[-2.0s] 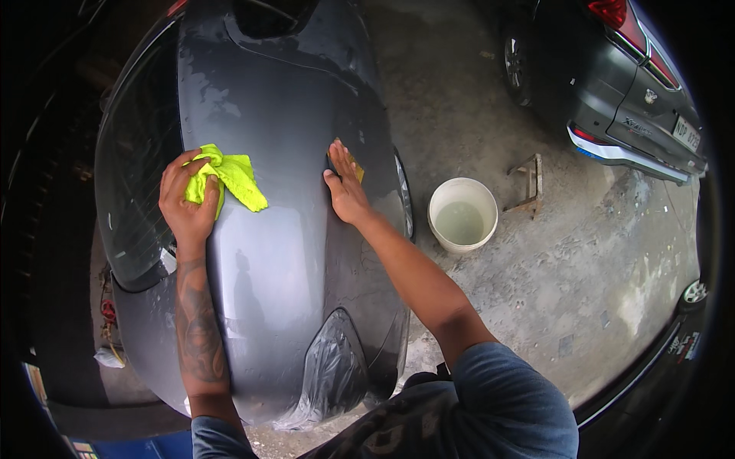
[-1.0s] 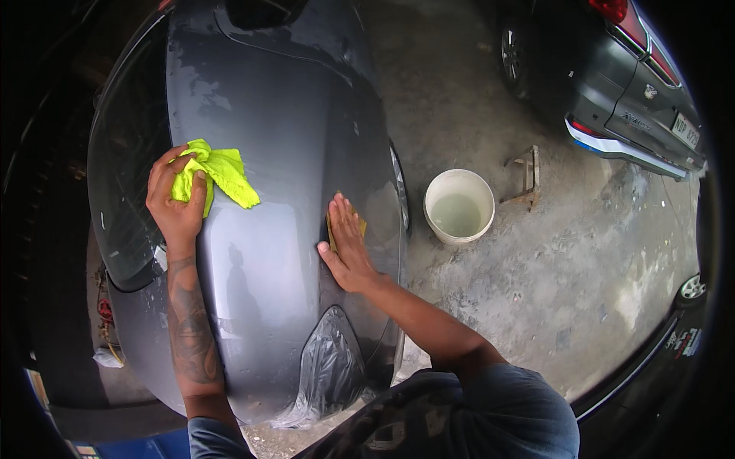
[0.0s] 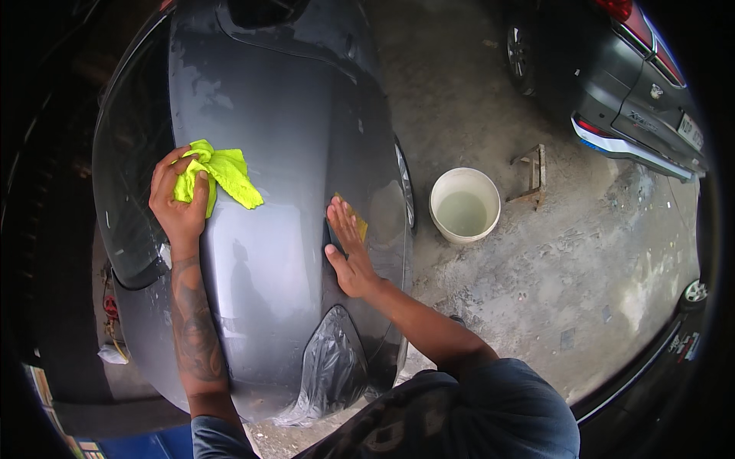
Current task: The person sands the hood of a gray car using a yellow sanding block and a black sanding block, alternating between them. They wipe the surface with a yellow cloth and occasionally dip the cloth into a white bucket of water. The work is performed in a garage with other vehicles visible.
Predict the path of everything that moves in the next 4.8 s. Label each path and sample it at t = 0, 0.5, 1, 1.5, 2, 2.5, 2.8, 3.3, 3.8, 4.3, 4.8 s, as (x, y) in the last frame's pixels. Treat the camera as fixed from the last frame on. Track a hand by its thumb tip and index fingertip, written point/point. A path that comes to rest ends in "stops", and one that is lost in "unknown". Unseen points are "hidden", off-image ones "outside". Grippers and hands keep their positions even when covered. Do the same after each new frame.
black and yellow sandpaper pad: (350, 225) (351, 237) (350, 197) (348, 238) (347, 232) (351, 205) (352, 202) (351, 214) (352, 252) (348, 230) (354, 204)
right hand: (329, 240)/(334, 200) (330, 248)/(332, 207) (328, 221)/(334, 181) (330, 253)/(329, 210) (332, 267)/(329, 222) (325, 230)/(332, 190) (323, 219)/(335, 182) (331, 236)/(334, 197) (334, 264)/(336, 222) (334, 254)/(331, 212) (333, 220)/(343, 183)

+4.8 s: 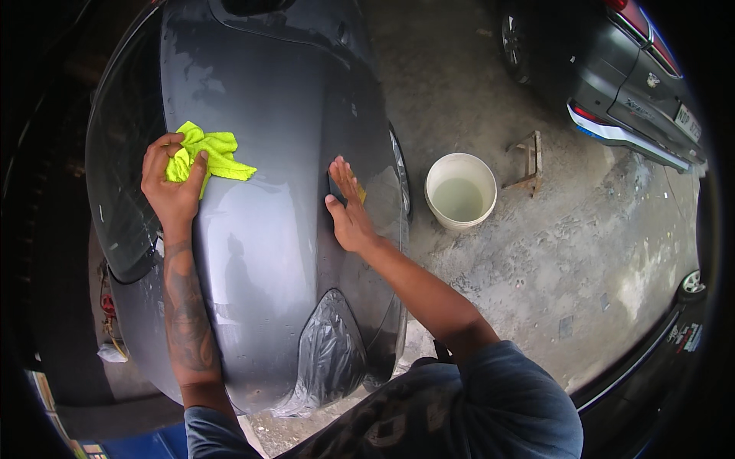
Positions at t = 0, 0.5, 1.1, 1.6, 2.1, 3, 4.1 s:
black and yellow sandpaper pad: (347, 189) (345, 240) (351, 180) (344, 223) (339, 174) (332, 188) (295, 146)
left hand: (200, 155)/(183, 153) (198, 158)/(181, 158) (197, 156)/(180, 155) (197, 160)/(180, 161) (199, 158)/(181, 158) (201, 157)/(184, 155) (211, 152)/(194, 142)
right hand: (326, 206)/(335, 168) (330, 243)/(333, 203) (328, 195)/(339, 164) (323, 228)/(328, 189) (320, 191)/(323, 151) (317, 199)/(318, 160) (265, 184)/(261, 137)

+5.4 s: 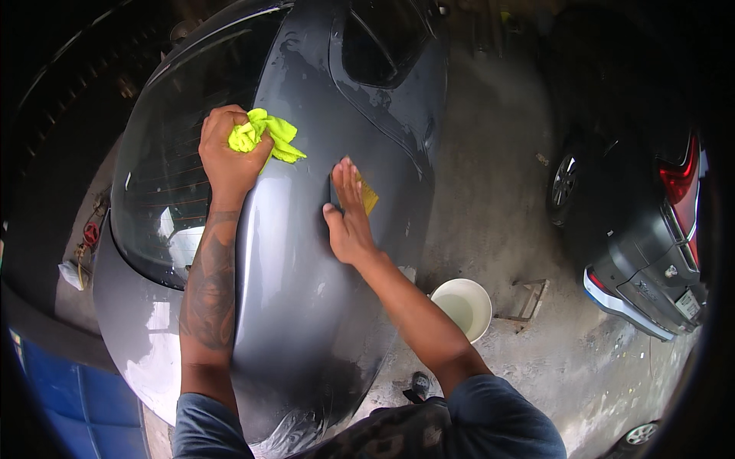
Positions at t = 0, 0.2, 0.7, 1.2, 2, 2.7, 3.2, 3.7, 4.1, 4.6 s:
neon yellow cloth: (265, 134) (263, 134) (265, 133) (265, 133) (266, 133) (297, 227) (234, 386) (240, 437) outside outside
black and yellow sandpaper pad: (357, 193) (351, 189) (368, 169) (379, 170) (383, 159) (394, 386) (407, 413) (381, 449) outside outside
left hand: (264, 133)/(248, 123) (260, 133)/(245, 124) (258, 131)/(244, 122) (259, 131)/(243, 120) (264, 130)/(248, 119) (291, 227)/(306, 202) (270, 411)/(273, 406) (300, 458)/(290, 440) outside outside
right hand: (330, 203)/(343, 164) (320, 202)/(334, 162) (336, 182)/(348, 147) (347, 171)/(365, 147) (357, 165)/(365, 143) (416, 380)/(401, 361) (419, 410)/(421, 396) (391, 452)/(397, 437) outside outside

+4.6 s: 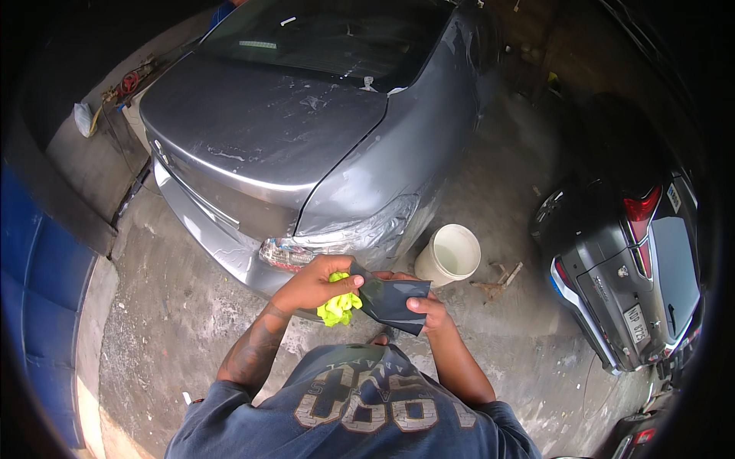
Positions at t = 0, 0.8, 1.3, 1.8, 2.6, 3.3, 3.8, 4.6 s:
neon yellow cloth: (339, 303) (367, 303) (384, 217) (379, 138) (390, 124) stops
black and yellow sandpaper pad: (393, 301) (418, 297) (443, 281) (446, 218) (434, 181) (438, 179) (429, 195) (431, 197)
left hand: (362, 282)/(358, 284) (392, 289)/(393, 263) (409, 199)/(406, 179) (408, 127)/(418, 99) (413, 105)/(418, 85) (412, 107)/(418, 87) (411, 106)/(416, 85) (411, 106)/(418, 81)
right hand: (409, 306)/(376, 282) (423, 290)/(419, 277) (442, 265)/(445, 265) (443, 215)/(448, 211) (418, 178)/(429, 172) (421, 179)/(431, 169) (414, 185)/(427, 171) (424, 182)/(430, 176)

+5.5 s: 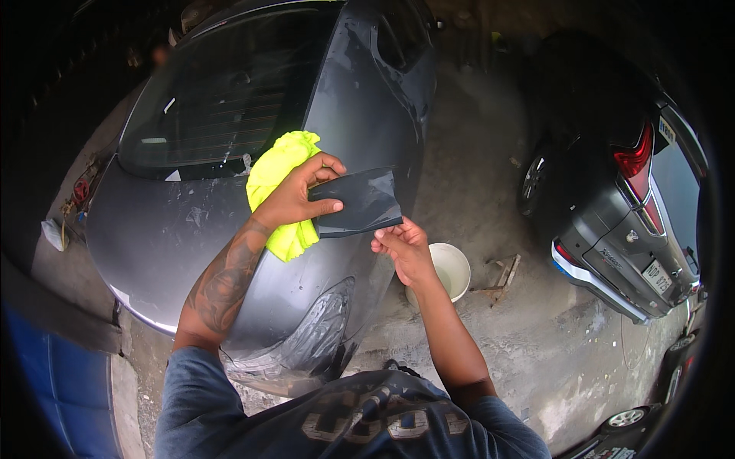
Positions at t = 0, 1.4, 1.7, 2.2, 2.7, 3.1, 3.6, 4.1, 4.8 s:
black and yellow sandpaper pad: (356, 203) (348, 191) (368, 196) (384, 236) (371, 243) (367, 242) (376, 217) (364, 242) (363, 246)
left hand: (343, 207)/(347, 172) (336, 189)/(329, 174) (341, 215)/(340, 192) (336, 206)/(334, 196) (334, 207)/(329, 201) (330, 205)/(325, 199) (329, 202)/(324, 194) (322, 199)/(317, 192) (311, 130)/(306, 101)
right hand: (377, 231)/(376, 224) (369, 198)/(369, 196) (388, 187)/(389, 187) (375, 230)/(382, 224) (359, 244)/(363, 230) (356, 245)/(360, 233) (364, 222)/(368, 213) (355, 246)/(355, 234) (356, 246)/(357, 238)

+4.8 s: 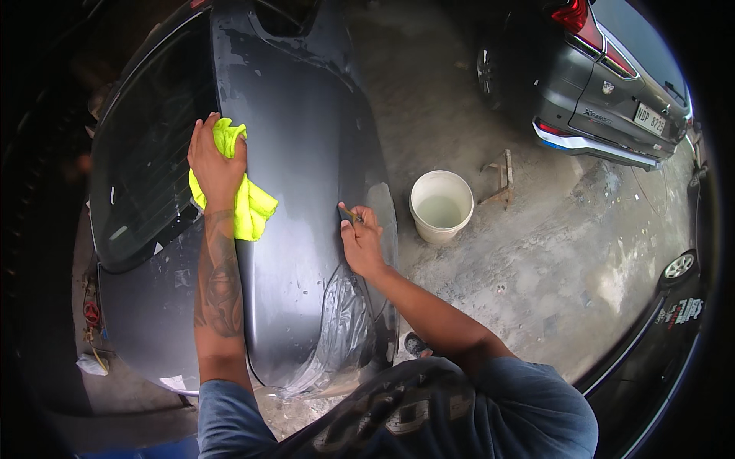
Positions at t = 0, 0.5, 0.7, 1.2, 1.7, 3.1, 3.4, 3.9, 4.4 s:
neon yellow cloth: (241, 189) (244, 176) (242, 180) (248, 176) stops
black and yellow sandpaper pad: (349, 216) (355, 212) (351, 239) (358, 257) (354, 266) (355, 243) (353, 252) (354, 240) (353, 243)
right hand: (342, 220)/(340, 211) (350, 218)/(354, 233) (347, 247)/(353, 260) (352, 266)/(351, 267) (349, 279)/(347, 262) (353, 254)/(351, 244) (348, 266)/(346, 251) (349, 256)/(349, 244) (349, 257)/(348, 245)

